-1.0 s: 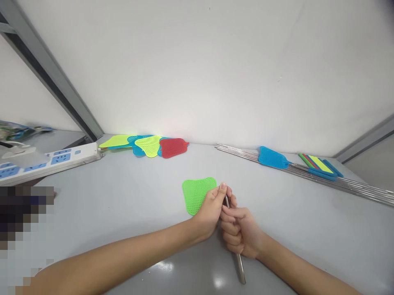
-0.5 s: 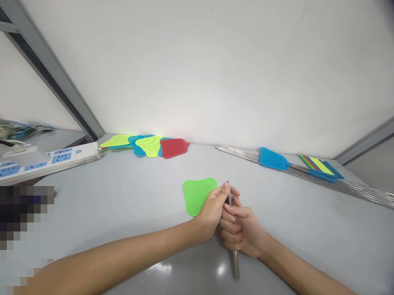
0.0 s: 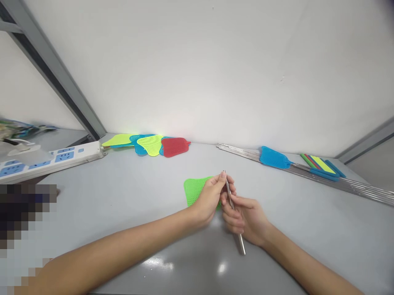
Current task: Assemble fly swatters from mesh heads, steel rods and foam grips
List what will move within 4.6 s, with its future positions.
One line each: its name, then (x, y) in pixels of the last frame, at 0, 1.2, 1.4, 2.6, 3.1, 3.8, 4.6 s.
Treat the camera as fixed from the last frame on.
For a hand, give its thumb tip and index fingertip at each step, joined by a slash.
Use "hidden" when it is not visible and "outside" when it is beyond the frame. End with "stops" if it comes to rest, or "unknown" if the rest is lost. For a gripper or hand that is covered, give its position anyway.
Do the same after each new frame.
green mesh swatter head: (200, 193) (200, 193) (200, 193) (206, 184) (197, 185) (191, 177) (183, 174)
steel rod: (235, 213) (220, 178) (221, 179) (239, 172) stops
left hand: (225, 172)/(233, 184) (201, 162)/(203, 162) (200, 168)/(201, 169) (195, 179)/(204, 168) (189, 171)/(198, 168) (183, 165)/(191, 158) (177, 157)/(180, 148)
right hand: (230, 196)/(226, 202) (236, 184)/(226, 186) (236, 185)/(227, 187) (248, 176)/(242, 176) stops

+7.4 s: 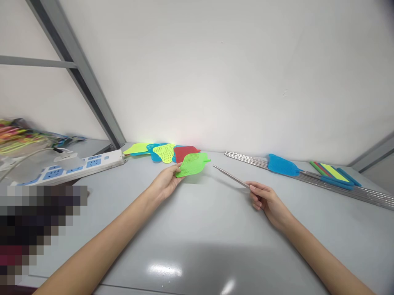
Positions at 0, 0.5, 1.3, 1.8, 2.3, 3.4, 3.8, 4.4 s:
green mesh swatter head: (193, 165) (194, 166) (195, 167) (193, 165) (193, 159) (195, 160) (194, 172) (195, 174)
steel rod: (241, 183) (241, 181) (241, 181) (239, 183) (239, 185) (245, 182) (246, 187) (246, 190)
left hand: (181, 171)/(187, 162) (182, 173)/(189, 163) (184, 174)/(191, 164) (185, 170)/(187, 160) (189, 164)/(186, 148) (195, 167)/(197, 161) (200, 178)/(204, 168) (200, 180)/(204, 173)
right hand: (251, 186)/(244, 183) (252, 186)/(245, 183) (252, 186)/(244, 183) (249, 188)/(243, 185) (250, 188)/(243, 186) (258, 185)/(252, 187) (258, 188)/(252, 191) (256, 189)/(251, 197)

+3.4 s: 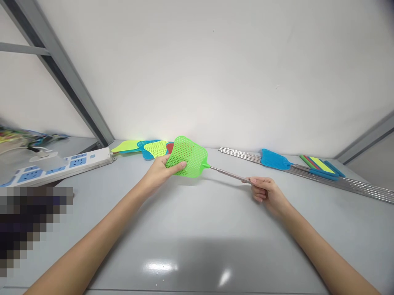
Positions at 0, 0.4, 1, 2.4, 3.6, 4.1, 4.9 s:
green mesh swatter head: (188, 157) (186, 169) (188, 172) (187, 175) (196, 184) (201, 190) (204, 194)
steel rod: (239, 178) (240, 183) (239, 186) (238, 187) (246, 206) (251, 207) (253, 210)
left hand: (188, 164)/(189, 158) (192, 175)/(197, 165) (193, 177)/(197, 170) (195, 179)/(196, 172) (201, 188)/(205, 182) (207, 195)/(210, 189) (211, 200)/(211, 196)
right hand: (251, 180)/(245, 182) (251, 183)/(245, 186) (249, 184)/(245, 192) (247, 185)/(243, 196) (247, 207)/(241, 216) (240, 204)/(239, 218) (239, 205)/(239, 222)

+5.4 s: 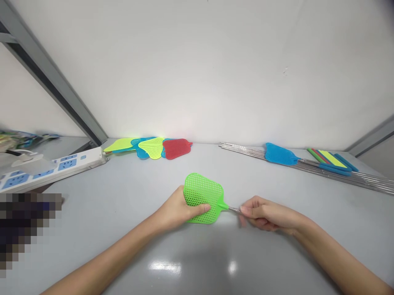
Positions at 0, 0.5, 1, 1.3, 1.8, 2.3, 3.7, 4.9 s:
green mesh swatter head: (204, 199) (204, 201) (203, 198) (202, 197) (199, 205) (200, 208) (203, 208) (202, 203)
left hand: (211, 207)/(211, 201) (214, 208)/(215, 199) (210, 199)/(215, 197) (208, 196)/(214, 193) (209, 199)/(212, 196) (210, 204)/(213, 200) (212, 206)/(210, 202) (208, 194)/(209, 193)

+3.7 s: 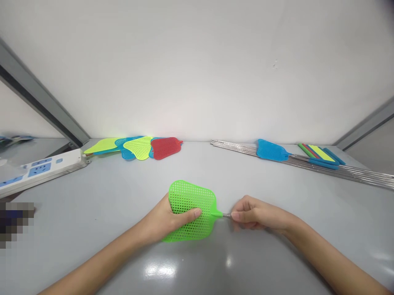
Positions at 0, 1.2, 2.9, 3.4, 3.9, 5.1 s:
green mesh swatter head: (191, 211) (190, 206) (160, 281) (165, 261) (156, 247) (172, 205)
steel rod: (254, 217) (252, 218) (243, 241) (239, 240) (231, 240) (235, 225)
left hand: (201, 209)/(200, 204) (196, 196)/(198, 194) (209, 255)/(196, 264) (204, 247)/(199, 261) (202, 241)/(193, 260) (181, 200)/(190, 195)
right hand: (231, 216)/(238, 233) (231, 214)/(236, 232) (230, 256)/(235, 259) (226, 248)/(230, 258) (212, 251)/(232, 252) (216, 220)/(216, 229)

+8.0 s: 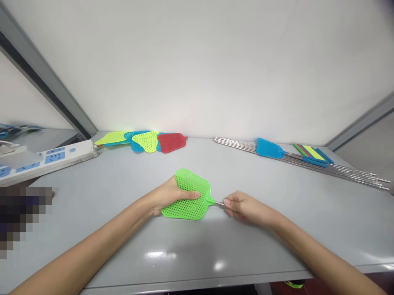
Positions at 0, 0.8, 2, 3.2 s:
green mesh swatter head: (189, 196) (188, 196) (190, 199) (190, 160)
steel rod: (243, 210) (242, 210) (243, 217) (215, 228)
left hand: (201, 195)/(202, 190) (201, 193)/(204, 191) (203, 197)/(206, 191) (198, 168)/(206, 169)
right hand: (223, 202)/(234, 216) (225, 203)/(236, 213) (224, 206)/(232, 225) (209, 201)/(203, 211)

